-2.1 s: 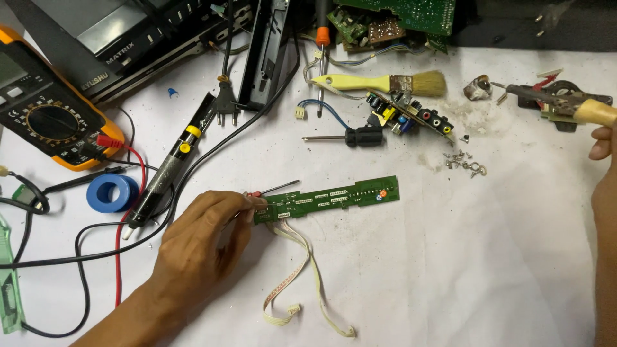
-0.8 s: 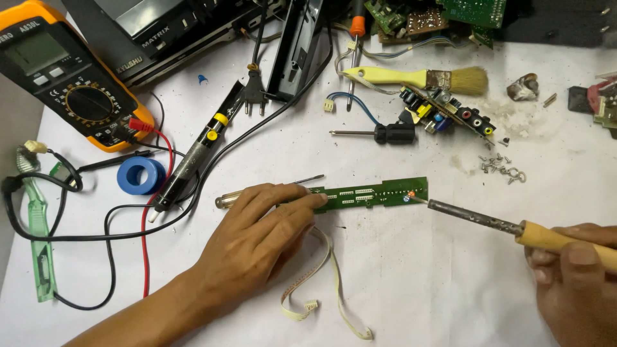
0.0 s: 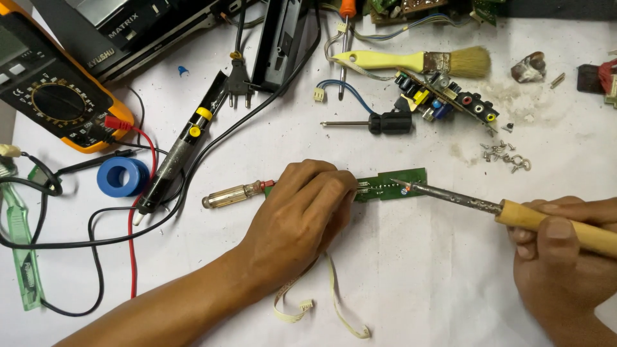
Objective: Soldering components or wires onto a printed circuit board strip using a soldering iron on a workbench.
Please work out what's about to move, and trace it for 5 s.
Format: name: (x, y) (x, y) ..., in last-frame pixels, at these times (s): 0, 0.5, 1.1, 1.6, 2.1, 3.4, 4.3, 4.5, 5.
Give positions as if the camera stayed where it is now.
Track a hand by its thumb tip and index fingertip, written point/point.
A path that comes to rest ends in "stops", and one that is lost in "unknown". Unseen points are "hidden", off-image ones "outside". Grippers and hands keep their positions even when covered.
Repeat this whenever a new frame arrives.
wooden-handled soldering iron: (505, 212) (502, 214) (494, 222) stops
right hand: (557, 212)/(550, 224) (551, 215)/(549, 224) (542, 227)/(534, 227) (539, 225)/(533, 226) (537, 229)/(537, 226) (538, 227)/(538, 229) (539, 228)/(539, 230) (539, 231)/(539, 229) (540, 226)/(542, 231)

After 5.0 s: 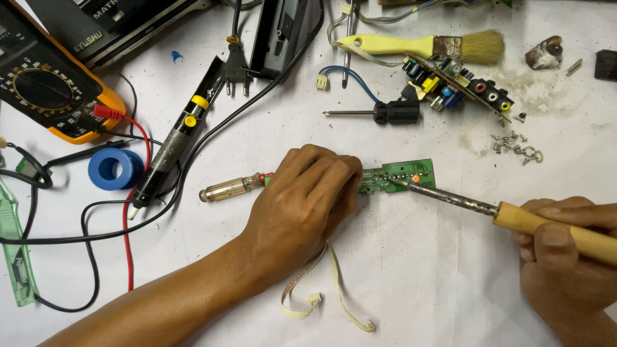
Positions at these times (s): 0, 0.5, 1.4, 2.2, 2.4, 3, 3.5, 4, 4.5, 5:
wooden-handled soldering iron: (503, 214) (503, 214) (505, 213) (529, 200) (527, 198) (522, 191) (519, 194) (520, 195) stops
thin piece of solder wire: (366, 174) (366, 175) (367, 175) (336, 140) (306, 175) (245, 247) (250, 238) (253, 237) (233, 239) (233, 239)
left hand: (353, 171)/(353, 178) (353, 171)/(355, 175) (353, 173)/(355, 180) (313, 140)/(313, 136) (271, 194)/(275, 193) (239, 249)/(241, 242) (244, 236)/(245, 229) (249, 237)/(254, 226) (214, 222)/(218, 208) (222, 190)/(221, 170)
right hand: (551, 219)/(552, 223) (551, 224)/(553, 222) (553, 219)/(553, 223) (586, 200)/(575, 209) (585, 207)/(574, 203) (561, 210)/(555, 215) (554, 215)/(550, 220) (554, 216)/(548, 226) (555, 217)/(549, 220) (546, 204)/(555, 216)

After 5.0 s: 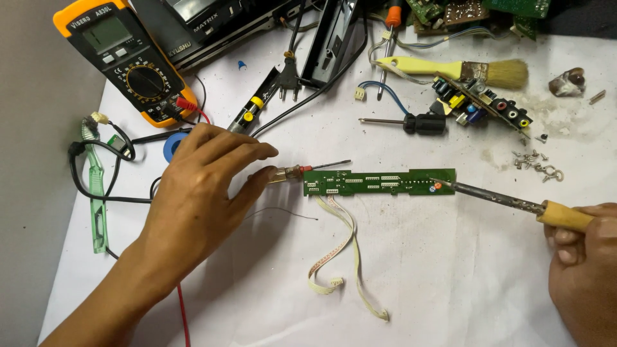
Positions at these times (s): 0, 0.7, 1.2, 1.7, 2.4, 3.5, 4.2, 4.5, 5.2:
wooden-handled soldering iron: (547, 212) (547, 211) (545, 213) (543, 214) (546, 211) (544, 215) (540, 217) (535, 220) (521, 224)
thin piece of solder wire: (281, 209) (287, 211) (330, 175) (377, 146) (378, 159) (397, 168) (398, 168) (397, 168) (405, 168)
left hand: (275, 168)/(276, 152) (269, 211)/(270, 207) (311, 183)/(318, 175) (353, 159)/(357, 156) (362, 155)/(366, 153) (381, 176)/(383, 177) (383, 172)/(382, 175) (383, 170)/(380, 175) (390, 159)/(388, 171)
right hand: (569, 224)/(577, 235) (585, 229)/(580, 239) (601, 216)/(594, 221) (599, 216)/(589, 222) (604, 217)/(592, 220) (599, 220)/(597, 224) (596, 223)/(592, 228) (589, 229)/(586, 232) (568, 235)/(573, 233)

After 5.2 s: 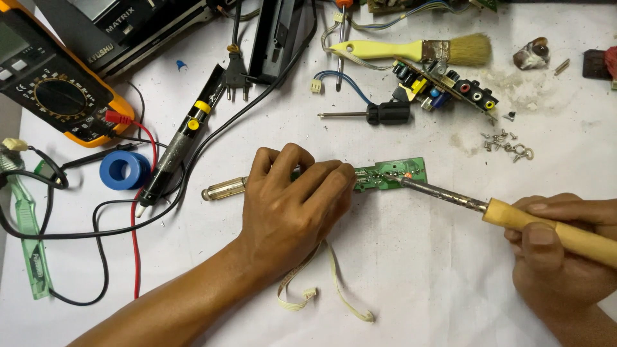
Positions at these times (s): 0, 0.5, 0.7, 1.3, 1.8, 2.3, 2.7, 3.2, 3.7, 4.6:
wooden-handled soldering iron: (492, 211) (489, 213) (487, 213) (486, 213) (485, 213) (488, 213) (495, 209) (516, 197) (519, 196) (521, 198)
green circuit board strip with ribbon cables: (356, 179) (356, 179) (356, 179) (356, 179) (356, 179) (356, 179) (356, 179) (356, 179) (356, 179) (379, 190)
thin piece of solder wire: (360, 174) (361, 175) (361, 175) (361, 174) (361, 174) (358, 174) (359, 174) (333, 155) (256, 189) (302, 168)
left hand: (346, 163)/(343, 178) (346, 164)/(345, 177) (345, 165)/(345, 178) (345, 165)/(344, 178) (348, 166)/(345, 177) (349, 164)/(341, 178) (349, 166)/(341, 178) (322, 156)/(314, 158) (230, 196)/(221, 199) (286, 173)/(280, 172)
right hand: (538, 220)/(543, 215) (533, 222)/(533, 215) (531, 220)/(530, 215) (530, 222)/(534, 214) (529, 224)/(531, 214) (531, 222)/(535, 214) (544, 219)/(547, 216) (572, 200)/(567, 203) (574, 206)/(567, 202) (569, 215)/(553, 216)

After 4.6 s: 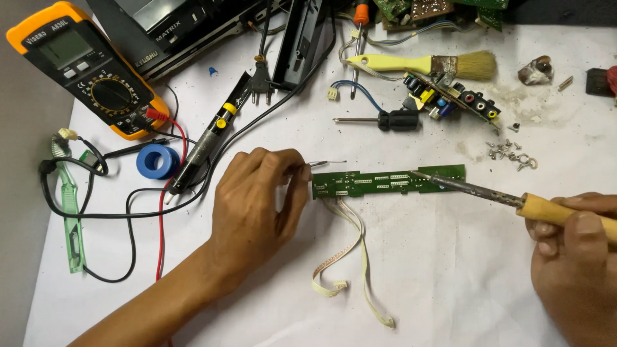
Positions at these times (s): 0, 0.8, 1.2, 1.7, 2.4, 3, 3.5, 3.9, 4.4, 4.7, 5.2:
wooden-handled soldering iron: (526, 205) (527, 170) (495, 189) (472, 210) (461, 214) (458, 216) stops
thin piece of solder wire: (320, 163) (327, 160) (313, 166) (318, 174) stops
left hand: (305, 167)/(300, 165) (312, 166)/(307, 160) (304, 170)/(297, 165) (310, 179)/(308, 174) (313, 180)/(313, 173) stops
right hand: (573, 223)/(558, 223) (577, 176)/(565, 182) (548, 201)/(541, 187) (517, 213)/(515, 214) (499, 217)/(501, 216) (495, 222)/(500, 217) (489, 223)/(499, 219) stops

